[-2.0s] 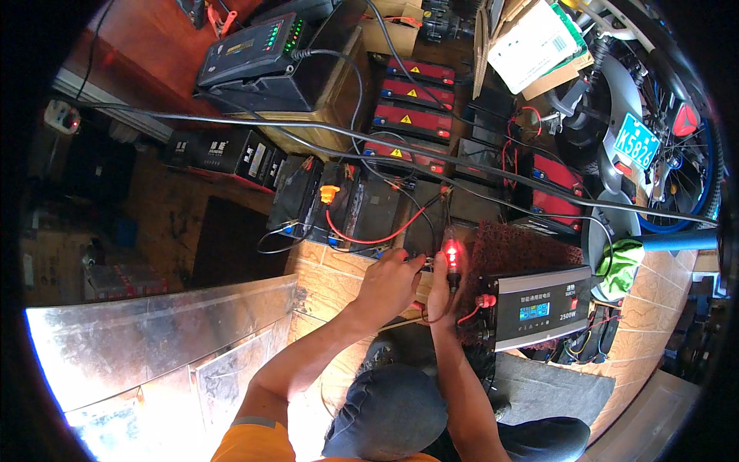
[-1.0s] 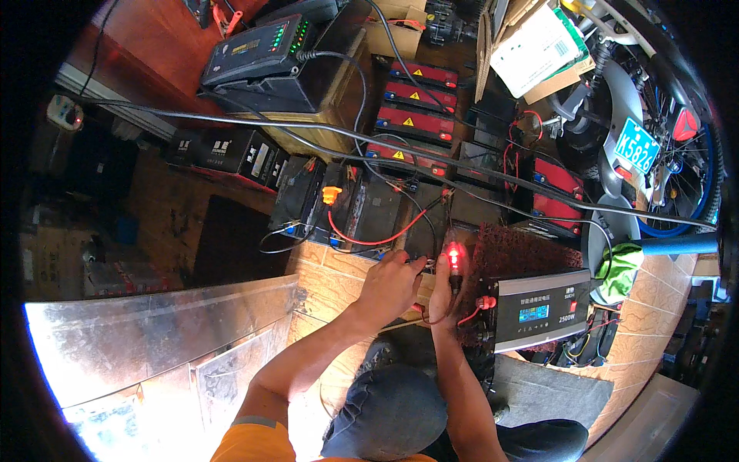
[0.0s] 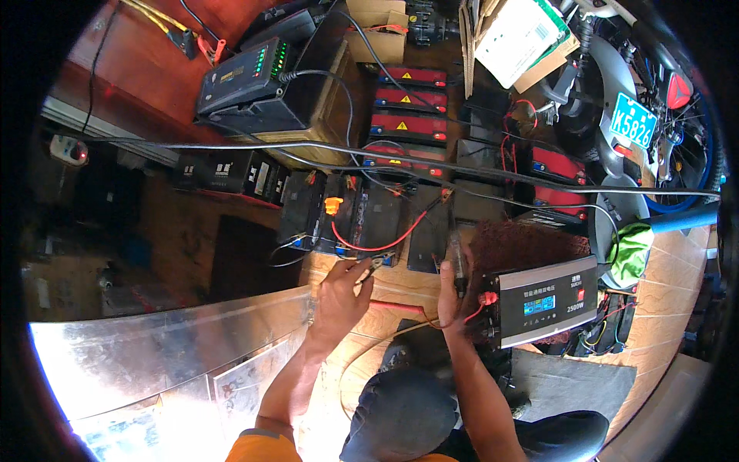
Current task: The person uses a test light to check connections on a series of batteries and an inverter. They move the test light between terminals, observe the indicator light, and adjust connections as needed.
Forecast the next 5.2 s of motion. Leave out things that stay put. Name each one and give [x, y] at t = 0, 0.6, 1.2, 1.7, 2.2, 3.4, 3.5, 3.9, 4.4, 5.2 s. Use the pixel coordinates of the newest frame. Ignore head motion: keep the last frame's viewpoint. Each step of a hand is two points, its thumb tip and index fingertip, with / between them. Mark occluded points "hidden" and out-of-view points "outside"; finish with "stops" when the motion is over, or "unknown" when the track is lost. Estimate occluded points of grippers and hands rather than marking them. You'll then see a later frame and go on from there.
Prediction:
clear-handled test light with clip lead: [458, 259] [457, 259] [416, 251] [415, 249] [415, 250] [410, 253] [405, 252] [386, 231] [381, 224] [382, 224]
left hand: [371, 281]/[369, 261] [375, 273]/[375, 255] [375, 273]/[375, 256] [375, 274]/[375, 257] [376, 274]/[376, 257] [336, 265]/[331, 250] stops
right hand: [446, 263]/[456, 246] [442, 265]/[456, 243] [405, 259]/[419, 239] [400, 252]/[416, 233] [401, 251]/[416, 233] [396, 261]/[408, 238] [392, 259]/[405, 237] [378, 240]/[388, 218] [370, 231]/[382, 212] [368, 231]/[381, 212]

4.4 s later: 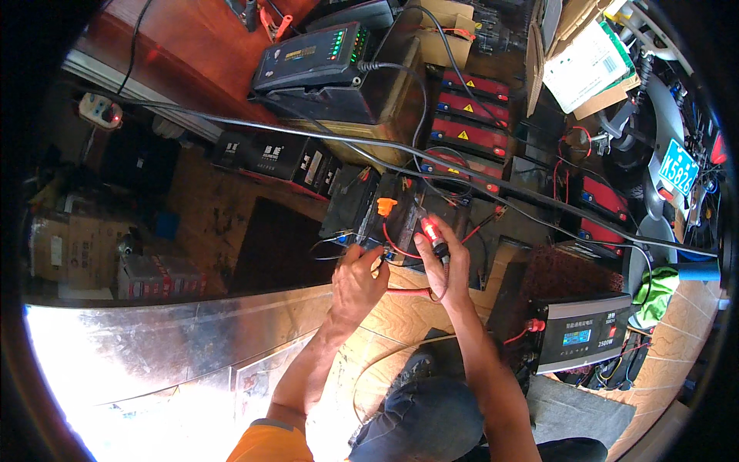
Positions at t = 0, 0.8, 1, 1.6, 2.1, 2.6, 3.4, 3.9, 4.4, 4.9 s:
clear-handled test light with clip lead: [431, 232] [432, 232] [432, 232] [431, 239] [414, 229] [389, 213] [394, 213] [393, 213] [400, 275] [561, 449]
left hand: [382, 264]/[379, 249] [383, 265]/[380, 249] [383, 265]/[380, 249] [343, 247]/[337, 230] [336, 248]/[331, 235] [341, 249]/[336, 236] [344, 250]/[340, 236] [343, 251]/[339, 237] [350, 267]/[348, 240] [472, 421]/[475, 367]
right hand: [419, 238]/[433, 219] [418, 238]/[432, 219] [419, 238]/[433, 219] [416, 247]/[431, 224] [404, 241]/[417, 216] [379, 224]/[391, 200] [382, 223]/[394, 200] [381, 224]/[391, 204] [388, 294]/[401, 250] outside/[592, 427]

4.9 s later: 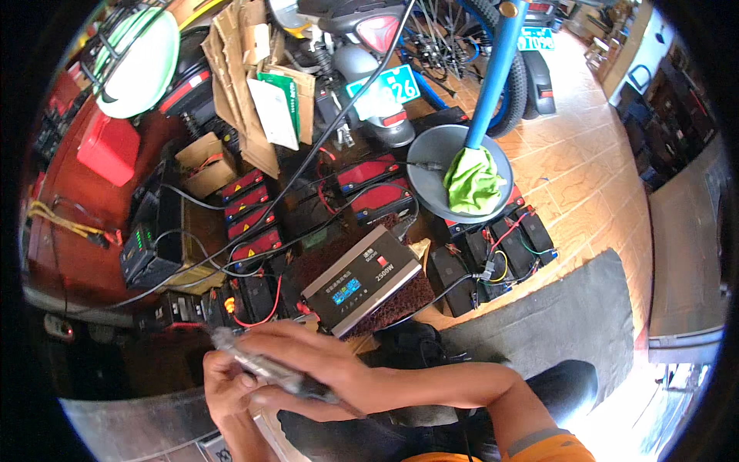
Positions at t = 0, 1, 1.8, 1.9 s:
clear-handled test light with clip lead: [263, 366] [485, 147] [449, 187] [449, 188]
left hand: [249, 380]/[257, 354] [436, 224]/[417, 170] [368, 313]/[350, 260] [372, 312]/[355, 261]
right hand: [271, 392]/[246, 339] [508, 145]/[494, 164] [444, 182]/[445, 160] [448, 178]/[450, 157]

